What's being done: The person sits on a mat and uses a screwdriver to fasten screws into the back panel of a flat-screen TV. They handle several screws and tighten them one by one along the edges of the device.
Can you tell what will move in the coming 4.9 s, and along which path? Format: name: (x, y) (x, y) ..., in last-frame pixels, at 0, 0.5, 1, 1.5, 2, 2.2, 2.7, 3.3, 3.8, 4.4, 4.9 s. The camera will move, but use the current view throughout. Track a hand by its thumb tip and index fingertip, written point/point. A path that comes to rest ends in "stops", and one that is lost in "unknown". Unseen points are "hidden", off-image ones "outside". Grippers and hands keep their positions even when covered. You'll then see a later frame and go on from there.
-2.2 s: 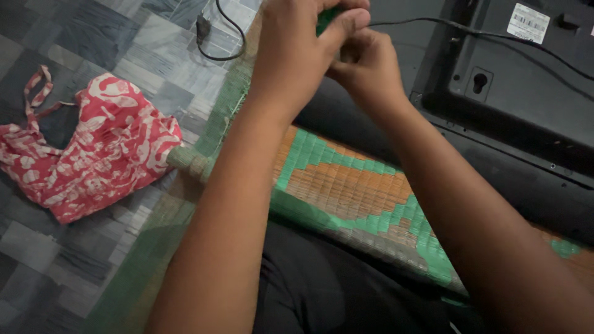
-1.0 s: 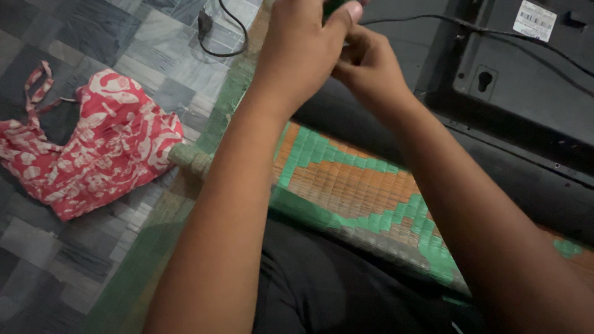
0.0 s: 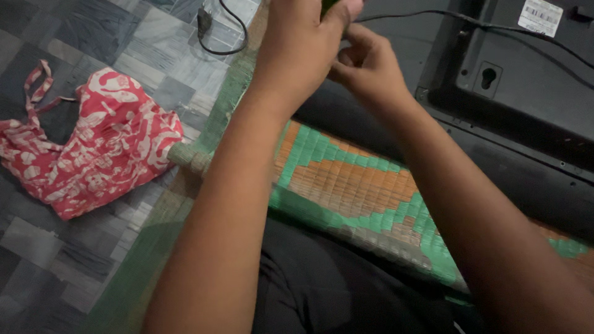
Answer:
green-handled screwdriver: (332, 9) (335, 10) (341, 11) (344, 17) (348, 33) (349, 30) (338, 15) (330, 15) (351, 31) (338, 21) (349, 33)
left hand: outside (363, 9)/outside (375, 11)/outside (381, 17)/(359, 3) (356, 9)/(359, 13) outside/(363, 6) (369, 9)/outside (371, 5)/(355, 4) (355, 6)/(359, 8) (371, 12)/(362, 13) (357, 4)/(359, 10)
right hand: (320, 62)/(325, 36) (318, 62)/(322, 33) (320, 58)/(333, 37) (323, 53)/(333, 51) (318, 69)/(319, 47) (319, 63)/(322, 52) (317, 61)/(332, 51) (313, 55)/(324, 43) (317, 51)/(320, 43) (320, 52)/(336, 44) (317, 59)/(320, 45)

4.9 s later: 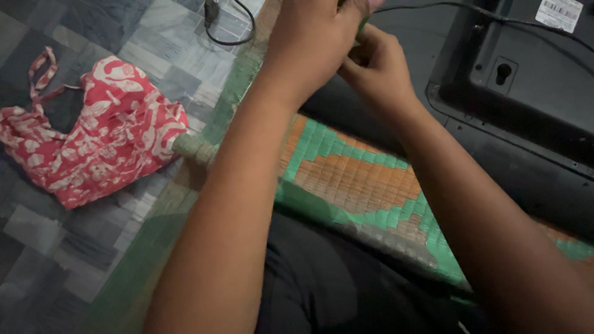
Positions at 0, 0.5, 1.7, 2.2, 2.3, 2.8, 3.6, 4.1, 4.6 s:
green-handled screwdriver: (360, 26) (348, 7) (363, 21) (369, 25) (369, 26) (361, 29) (348, 45) (343, 52) (337, 42)
left hand: outside/(372, 1) outside/(376, 6) outside/(346, 17) outside/(360, 12) unknown
right hand: (327, 52)/(330, 38) (331, 46)/(333, 37) (338, 44)/(335, 25) (335, 41)/(349, 34) (335, 41)/(352, 37) (336, 39)/(345, 31) (340, 76)/(343, 50) (329, 56)/(331, 48) (324, 62)/(330, 42)

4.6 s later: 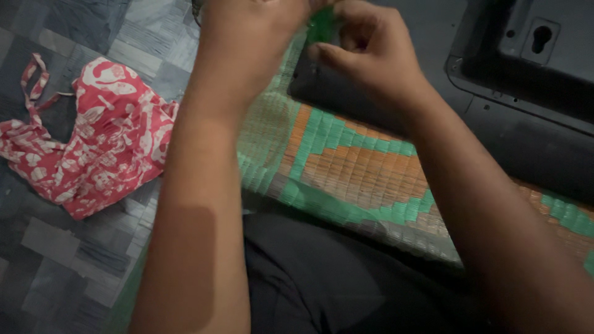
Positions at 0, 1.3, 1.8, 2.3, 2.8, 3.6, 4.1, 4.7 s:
green-handled screwdriver: (321, 28) (325, 16) outside outside outside outside (335, 4) outside
left hand: outside outside/(324, 6) outside outside outside outside outside outside
right hand: (312, 52)/(316, 28) (310, 40)/(317, 24) (320, 41)/(329, 22) (323, 28)/(329, 22) (316, 40)/(321, 34) (310, 35)/(318, 26) (316, 29)/(326, 17) (318, 20)/(335, 29)

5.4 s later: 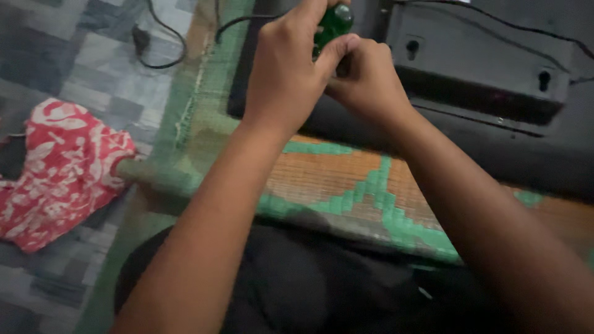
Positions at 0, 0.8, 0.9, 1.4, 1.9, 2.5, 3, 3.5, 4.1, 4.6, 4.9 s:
green-handled screwdriver: (332, 28) (513, 39) (538, 46) outside outside outside outside outside outside outside outside
left hand: (357, 35)/outside (561, 56)/(557, 18) (587, 66)/(585, 30) outside outside outside outside outside outside outside outside
right hand: (319, 74)/(335, 71) (465, 91)/(486, 79) (484, 95)/(509, 83) (574, 119)/outside outside outside outside outside outside (593, 157)/(587, 159) (580, 162)/(592, 149)

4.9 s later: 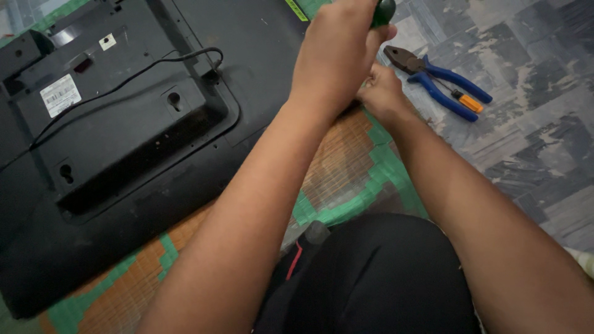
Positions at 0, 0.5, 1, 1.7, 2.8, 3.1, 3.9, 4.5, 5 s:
green-handled screwdriver: (382, 15) (380, 15) (377, 15) (374, 8) (361, 81) hidden hidden hidden hidden
left hand: (393, 25)/(379, 3) (390, 26)/(374, 6) (386, 23)/(370, 8) (382, 19)/outside (367, 13)/(368, 0) (372, 26)/outside (401, 17)/(399, 3) outside outside/(376, 9)
right hand: (345, 87)/(347, 69) (342, 88)/(346, 77) (340, 86)/(344, 73) (341, 81)/(344, 65) (346, 87)/(343, 83) (345, 84)/(344, 80) (352, 49)/(363, 41) (347, 49)/(354, 42) (367, 46)/(365, 34)

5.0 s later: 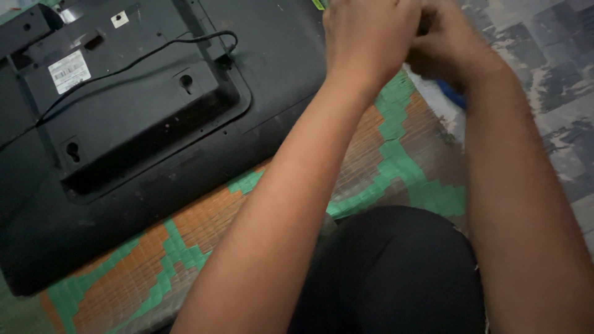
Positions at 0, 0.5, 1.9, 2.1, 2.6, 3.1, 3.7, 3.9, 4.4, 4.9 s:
green-handled screwdriver: hidden (401, 2) (403, 22) (407, 21) (404, 22) (410, 33) (414, 26) (410, 38) stops
right hand: (389, 51)/(387, 39) (396, 34)/(406, 34) (396, 41)/(391, 10) (392, 50)/(390, 17) (389, 45)/(396, 34) (394, 50)/(398, 41) (403, 50)/(402, 47) (399, 52)/(394, 29) (393, 57)/(388, 31) (390, 60)/(389, 50)

